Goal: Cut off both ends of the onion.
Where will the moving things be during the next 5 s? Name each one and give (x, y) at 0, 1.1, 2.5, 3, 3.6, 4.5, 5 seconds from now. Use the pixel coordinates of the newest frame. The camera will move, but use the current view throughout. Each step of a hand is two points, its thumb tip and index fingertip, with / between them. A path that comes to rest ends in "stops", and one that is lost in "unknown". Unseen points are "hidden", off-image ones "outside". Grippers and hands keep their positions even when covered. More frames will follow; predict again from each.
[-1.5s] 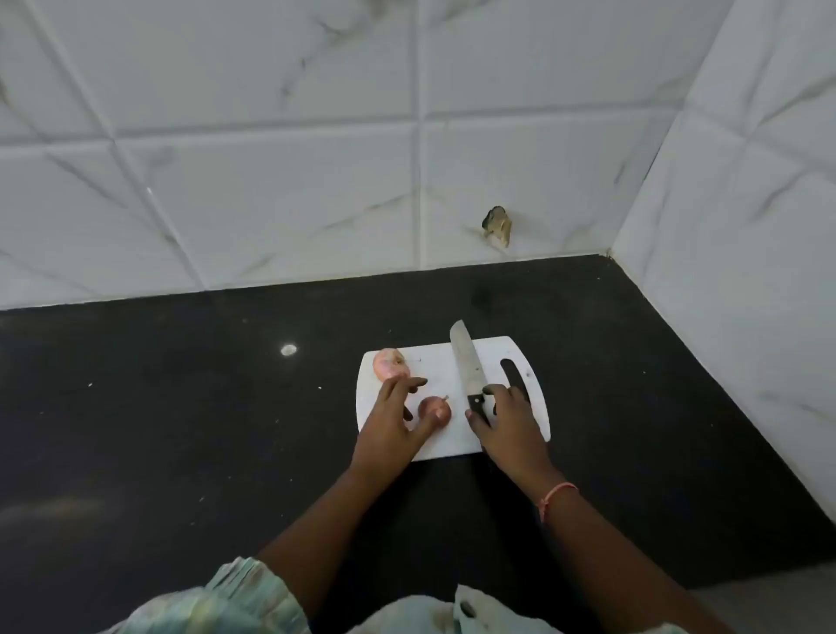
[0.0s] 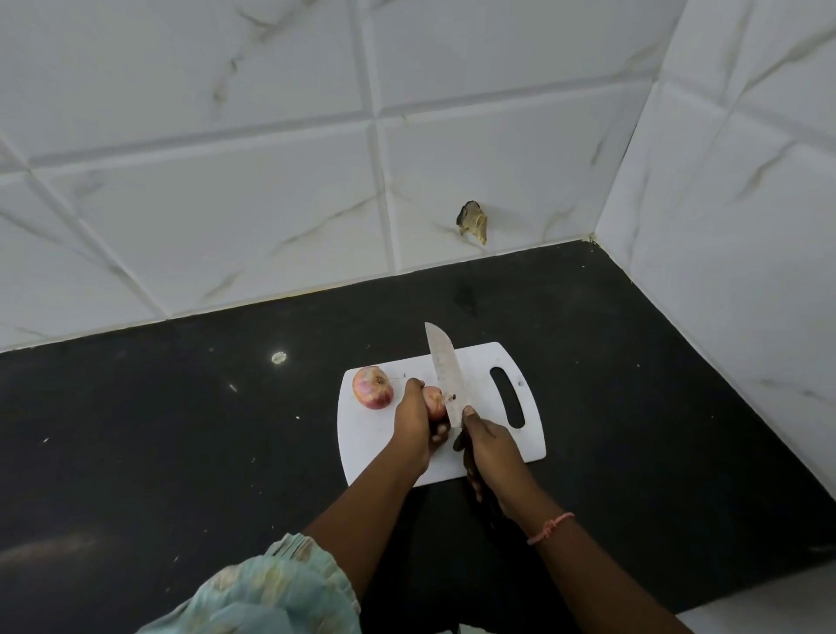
small red onion: (434, 403) (427, 401) (463, 404) (461, 405) (458, 401) (449, 404) (443, 395)
black-handled kitchen knife: (455, 396) (445, 389) (491, 387) (487, 383) (528, 389) (489, 389) (472, 406)
left hand: (416, 385)/(451, 402) (407, 390)/(442, 395) (476, 418)/(464, 385) (481, 416)/(459, 393) (476, 415)/(445, 390) (452, 402)/(450, 390) (446, 398)/(439, 382)
right hand: (470, 405)/(454, 444) (455, 394)/(449, 425) (477, 387)/(490, 414) (478, 390)/(493, 412) (513, 396)/(532, 416) (491, 401)/(490, 388) (475, 423)/(487, 430)

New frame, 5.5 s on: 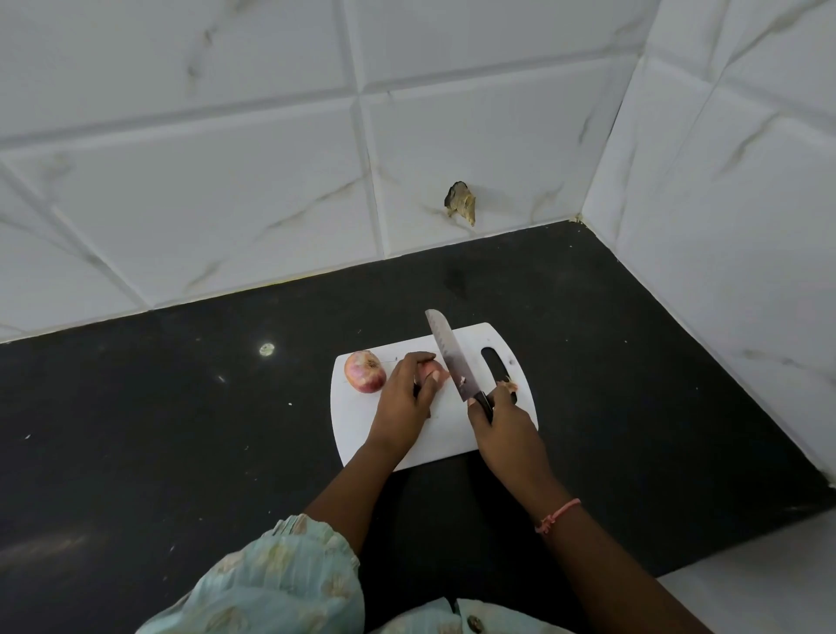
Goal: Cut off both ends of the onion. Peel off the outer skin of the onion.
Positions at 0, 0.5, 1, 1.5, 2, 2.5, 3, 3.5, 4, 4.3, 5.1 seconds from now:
black-handled kitchen knife: (468, 383) (456, 369) (447, 352) (464, 368) (466, 389) (484, 384) (483, 373) (462, 376) (427, 372) stops
left hand: (434, 370)/(433, 355) (445, 383)/(437, 360) (454, 387)/(441, 367) (454, 388)/(440, 371) (449, 383)/(432, 369) (420, 378)/(426, 362) (441, 392)/(425, 360) (439, 395)/(423, 366) (440, 392)/(422, 361) (443, 395)/(431, 362) (442, 392)/(433, 366)
right hand: (472, 398)/(484, 402) (470, 396)/(483, 398) (463, 388)/(476, 391) (474, 405)/(484, 405) (473, 423)/(482, 419) (485, 400)/(502, 386) (492, 394)/(503, 380) (484, 409)/(487, 377) (442, 378)/(443, 375) (450, 377)/(453, 377) (454, 373)/(451, 370)

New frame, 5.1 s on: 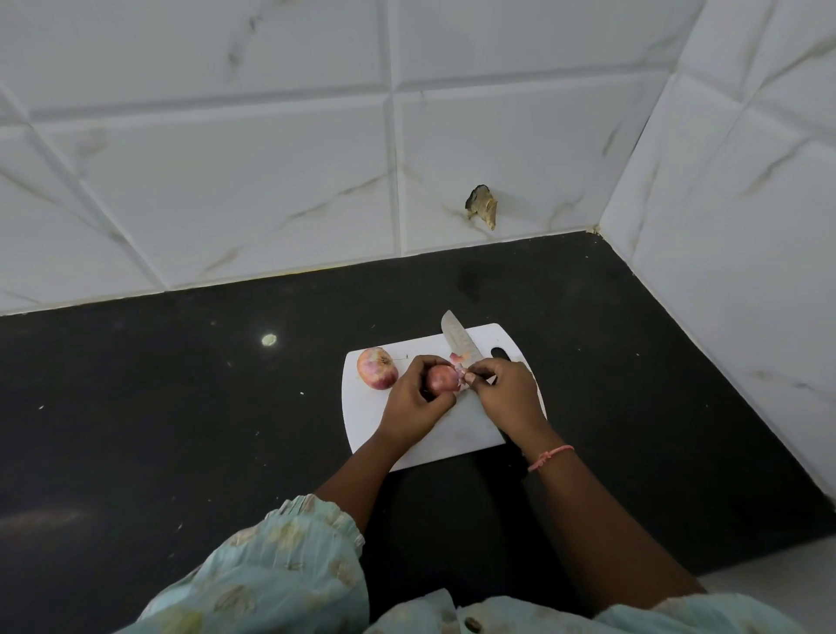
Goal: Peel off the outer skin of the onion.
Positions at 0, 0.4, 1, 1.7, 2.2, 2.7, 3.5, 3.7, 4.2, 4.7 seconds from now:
small pink onion skin scrap: (462, 375) (486, 372) (516, 372) (512, 371) stops
left hand: (455, 392)/(447, 366) (450, 397)/(443, 370) (447, 389)/(437, 361) (456, 398)/(444, 361) (451, 393)/(439, 364) (424, 362)/(439, 366) (450, 372)/(446, 361) (446, 373)/(445, 361) (436, 359)/(445, 398) (431, 345)/(462, 378)
right hand: (467, 374)/(464, 371) (500, 365)/(496, 362) (521, 378)/(523, 371) (455, 373)/(453, 362) (514, 365)/(508, 363) (484, 369)/(483, 352) (464, 378)/(463, 363) (466, 374)/(471, 351) (487, 356)/(488, 345) (453, 363)/(453, 348)

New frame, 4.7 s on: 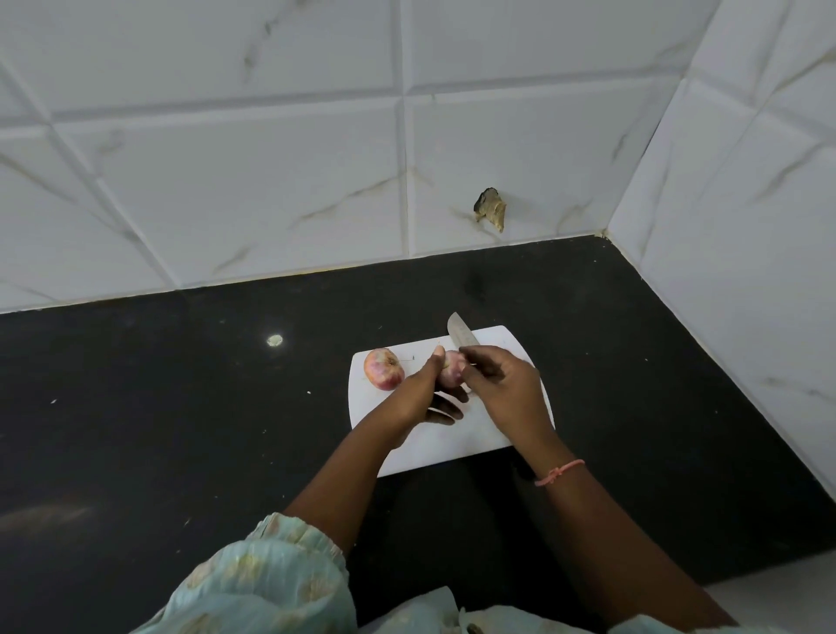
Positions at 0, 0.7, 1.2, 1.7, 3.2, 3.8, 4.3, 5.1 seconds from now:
small red onion: (452, 369) (449, 373) (447, 368) (446, 368) (455, 362) (451, 352) (463, 360) (483, 355)
large onion skin piece: hidden hidden hidden hidden hidden (432, 335) (431, 343) (455, 366)
left hand: (439, 347)/(469, 381) (439, 347)/(461, 377) (436, 349)/(462, 358) (437, 349)/(452, 356) (438, 332)/(475, 375) (429, 331)/(461, 358) (437, 339)/(445, 349) (448, 361)/(450, 359)
right hand: (460, 365)/(460, 350) (466, 363)/(461, 356) (500, 359)/(499, 355) (461, 360)/(461, 355) (469, 334)/(461, 345) (446, 355)/(436, 341) (471, 347)/(461, 351) (494, 341)/(472, 350)

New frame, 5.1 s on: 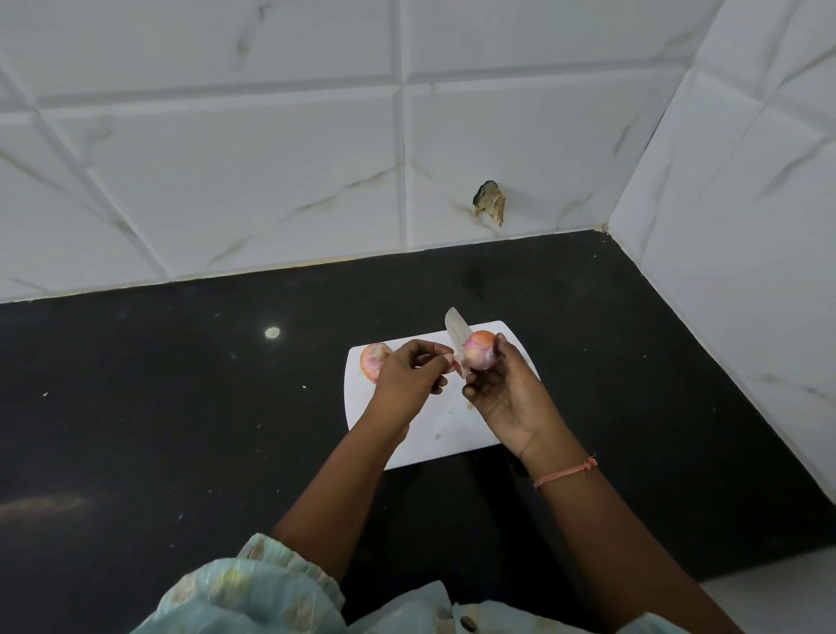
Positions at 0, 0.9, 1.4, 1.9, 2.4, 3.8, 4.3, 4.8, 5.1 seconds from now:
small red onion: (481, 350) (472, 355) (469, 350) (466, 347) (468, 346) (456, 351) stops
large onion skin piece: (452, 362) (461, 388) stops
left hand: (445, 357)/(446, 354) (457, 359)/(460, 340) (450, 356)/(442, 353) (448, 346)/(442, 340) (457, 350)/(457, 323) (465, 366)/(451, 335) (465, 370)/(451, 335) stops
right hand: (491, 337)/(469, 345) (467, 349)/(460, 347) (452, 365)/(469, 325) (453, 361)/(466, 324) (479, 335)/(464, 345) (476, 343)/(460, 338) (467, 348)/(460, 337) stops

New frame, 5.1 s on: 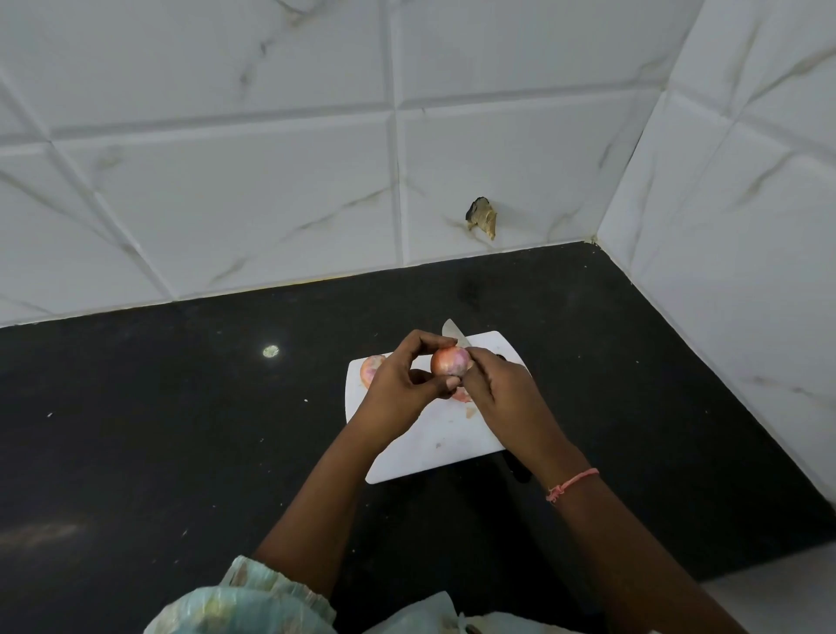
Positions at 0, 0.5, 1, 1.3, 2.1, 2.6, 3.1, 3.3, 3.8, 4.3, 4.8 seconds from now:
left hand: (456, 378)/(451, 346) (455, 373)/(445, 342) (453, 374)/(435, 346) (461, 376)/(440, 345) (451, 354)/(438, 341) (459, 355)/(440, 342) (450, 356)/(439, 341) (451, 360)/(439, 343) (447, 356)/(435, 342) (434, 355)/(433, 344) (434, 348)/(441, 345)
right hand: (461, 359)/(455, 350) (462, 363)/(464, 352) (473, 354)/(471, 352) (480, 351)/(475, 348) (460, 354)/(461, 350) (465, 351)/(467, 354) (464, 351)/(464, 348) (457, 354)/(462, 346) (450, 350)/(459, 346) (449, 360)/(455, 344) (465, 350)/(465, 345)

